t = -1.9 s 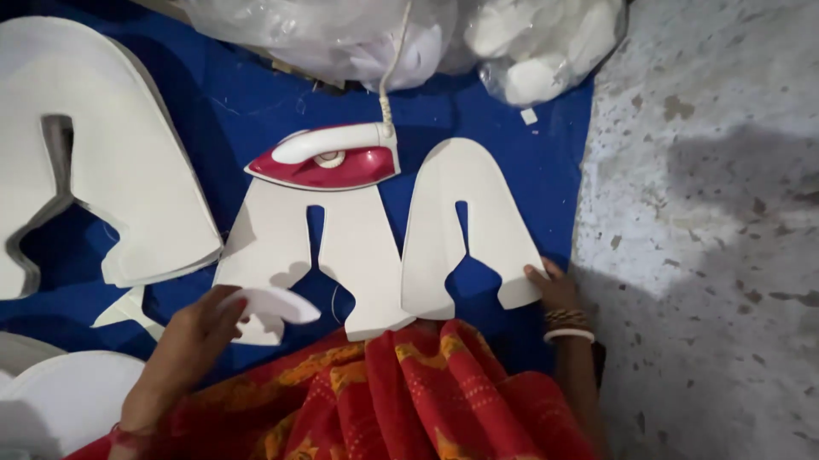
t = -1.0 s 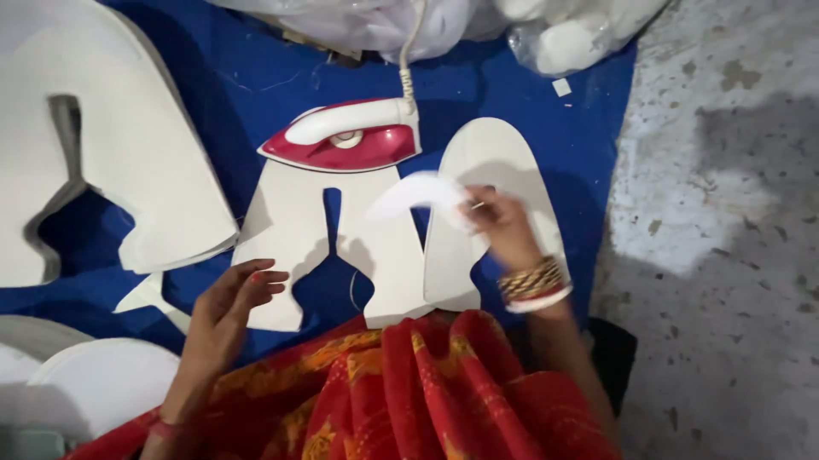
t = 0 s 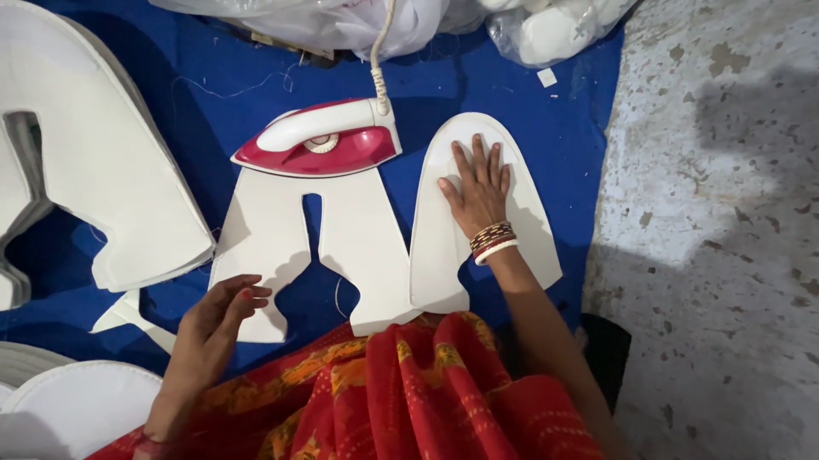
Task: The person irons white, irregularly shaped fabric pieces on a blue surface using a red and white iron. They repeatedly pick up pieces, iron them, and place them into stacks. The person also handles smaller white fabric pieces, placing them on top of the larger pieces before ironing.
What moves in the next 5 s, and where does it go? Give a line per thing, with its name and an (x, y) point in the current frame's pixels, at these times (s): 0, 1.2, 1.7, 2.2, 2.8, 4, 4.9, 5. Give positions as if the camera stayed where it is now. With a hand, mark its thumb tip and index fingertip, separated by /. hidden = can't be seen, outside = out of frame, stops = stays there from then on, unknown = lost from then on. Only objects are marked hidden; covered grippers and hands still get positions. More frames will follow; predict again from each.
red and white iron: (320, 138) (320, 138) (309, 146) (298, 153) (346, 146) (287, 156) (332, 144) (340, 143)
large white U-shaped fabric piece: (343, 224) (343, 224) (337, 218) (339, 217) (309, 187) (333, 215) (301, 182) (301, 181)
small curved white fabric strip: (468, 147) hidden (421, 167) stops
left hand: (247, 295)/(259, 281) (251, 309)/(245, 288) (258, 317)/(243, 285) (264, 322)/(245, 286) stops
right hand: (439, 181)/(456, 144) (365, 146)/(379, 109) (258, 147)/(320, 124) (251, 164)/(304, 128) (306, 130)/(351, 113) (244, 159)/(289, 128) (294, 127)/(342, 112) (303, 125)/(352, 114)

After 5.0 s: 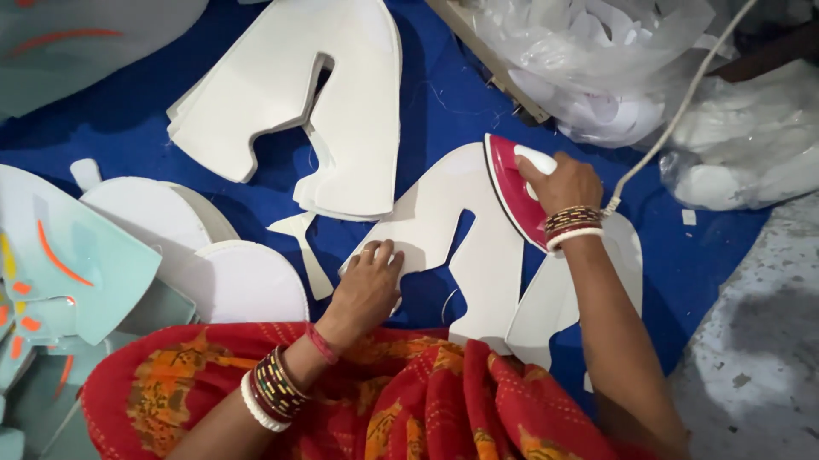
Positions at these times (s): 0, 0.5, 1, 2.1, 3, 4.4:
red and white iron: (527, 185) (480, 171) (475, 190) (653, 241) (643, 247) (643, 247)
large white U-shaped fabric piece: (468, 197) (481, 236) (485, 240) (482, 199) (489, 218) (327, 51)
left hand: (398, 294)/(399, 253) (394, 297)/(398, 257) (396, 297)/(400, 256) (397, 287)/(409, 253) (393, 260)/(406, 227) outside
right hand: (515, 159)/(550, 169) (460, 154)/(499, 147) (455, 184)/(488, 167) (681, 220)/(676, 234) (513, 251)/(520, 235) (398, 245)/(394, 226)

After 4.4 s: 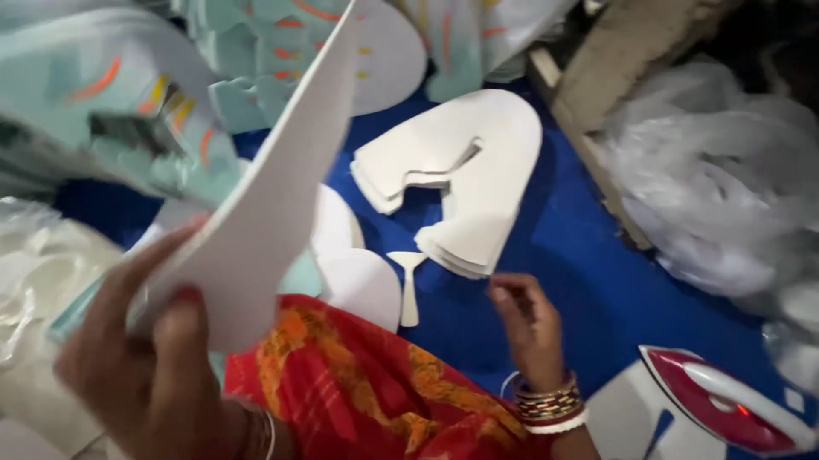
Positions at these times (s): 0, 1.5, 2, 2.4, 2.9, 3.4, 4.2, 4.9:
large white U-shaped fabric piece: (262, 217) (567, 292) (559, 291) stops
bunch of curved white fabric strips: hidden hidden hidden hidden outside (498, 299) (479, 308) (454, 256)
left hand: (187, 300)/(185, 238) (427, 320)/(421, 309) unknown
right hand: (502, 290)/(501, 276) (684, 201)/(707, 188) (660, 199)/(695, 182) (668, 197)/(686, 178) outside (541, 276)/(549, 259) (513, 300)/(523, 275) (576, 295)/(575, 293)

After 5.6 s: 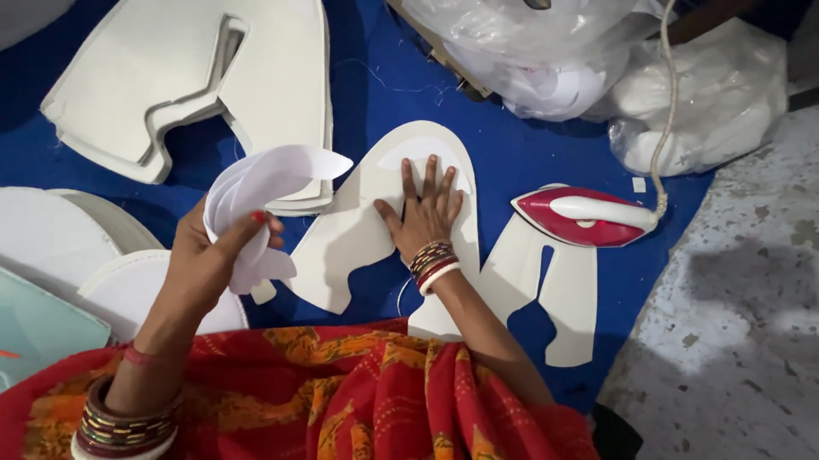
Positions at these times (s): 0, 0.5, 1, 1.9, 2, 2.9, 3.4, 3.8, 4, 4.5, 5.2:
red and white iron: (587, 215) (587, 215) (587, 215) (577, 197) (565, 217) (580, 208) (558, 198) (587, 209) (584, 212) (556, 221) (425, 153)
bunch of curved white fabric strips: (258, 202) (261, 199) (257, 192) (239, 183) (243, 187) (250, 189) (239, 188) (242, 193) (248, 188) (244, 196) (217, 192)
left hand: (259, 217)/(263, 189) (261, 215)/(265, 187) (258, 214)/(261, 187) (246, 211)/(249, 184) (250, 214)/(252, 183) (254, 216)/(258, 191) (248, 211)/(245, 176) (248, 215)/(247, 186) (246, 211)/(251, 181) (233, 214)/(244, 178) (198, 197)/(230, 167)
right hand: (375, 204)/(406, 160) (375, 188)/(407, 148) (406, 189)/(439, 146) (586, 174)/(602, 188) (570, 192)/(589, 201) (598, 180)/(613, 199) (571, 174)/(591, 184) (607, 177)/(620, 195) (604, 186)/(618, 202) (569, 201)/(586, 221) (419, 128)/(444, 113)

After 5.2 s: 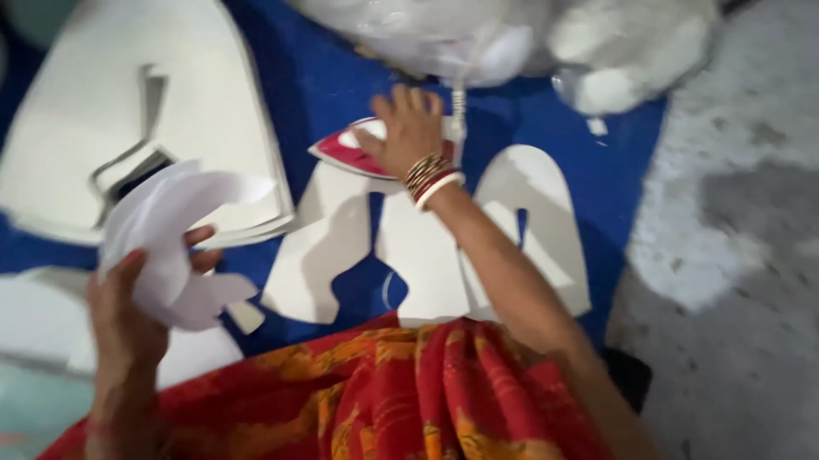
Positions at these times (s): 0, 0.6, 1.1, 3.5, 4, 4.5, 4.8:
red and white iron: (380, 151) (404, 149) stops
large white U-shaped fabric piece: (527, 208) (550, 196) outside (160, 90) stops
small curved white fabric strip: (527, 164) (559, 142) hidden hidden hidden hidden hidden
bunch of curved white fabric strips: (166, 243) (42, 229) outside hidden hidden (187, 257) outside
left hand: (145, 253)/(175, 216) (44, 259)/(36, 212) outside outside outside outside outside
right hand: (357, 130)/(379, 109) (613, 226)/(641, 223) (341, 72)/(352, 24) unknown

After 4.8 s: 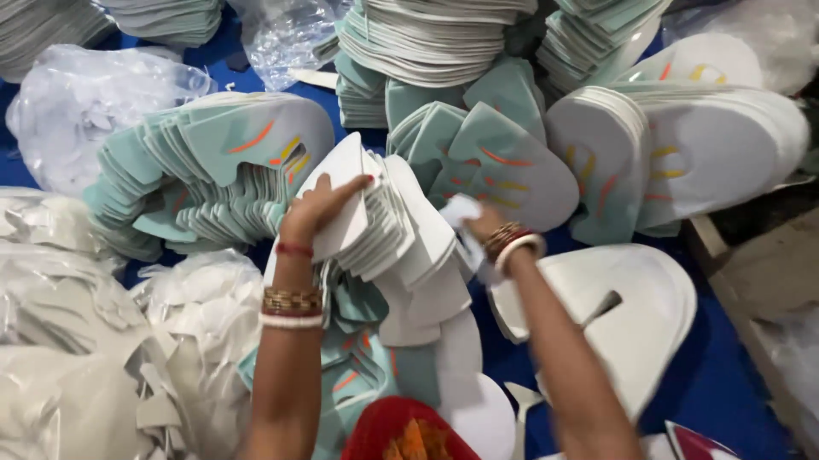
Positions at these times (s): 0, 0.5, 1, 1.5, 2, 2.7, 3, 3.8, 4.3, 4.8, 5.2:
large white U-shaped fabric piece: hidden hidden (412, 342) outside outside outside outside stops
bunch of curved white fabric strips: (467, 230) (491, 350) outside outside outside outside outside outside outside stops
stack of mint and white fabric pieces: (377, 230) (347, 255) (341, 376) (374, 346) (374, 346) (374, 346) (374, 346) (374, 346) hidden hidden hidden
left hand: (366, 185)/(328, 193) (316, 256)/(298, 204) outside/(403, 398) outside outside outside outside outside outside outside outside
right hand: (464, 215)/(469, 211) (383, 295)/(389, 269) outside outside outside outside outside outside outside outside outside

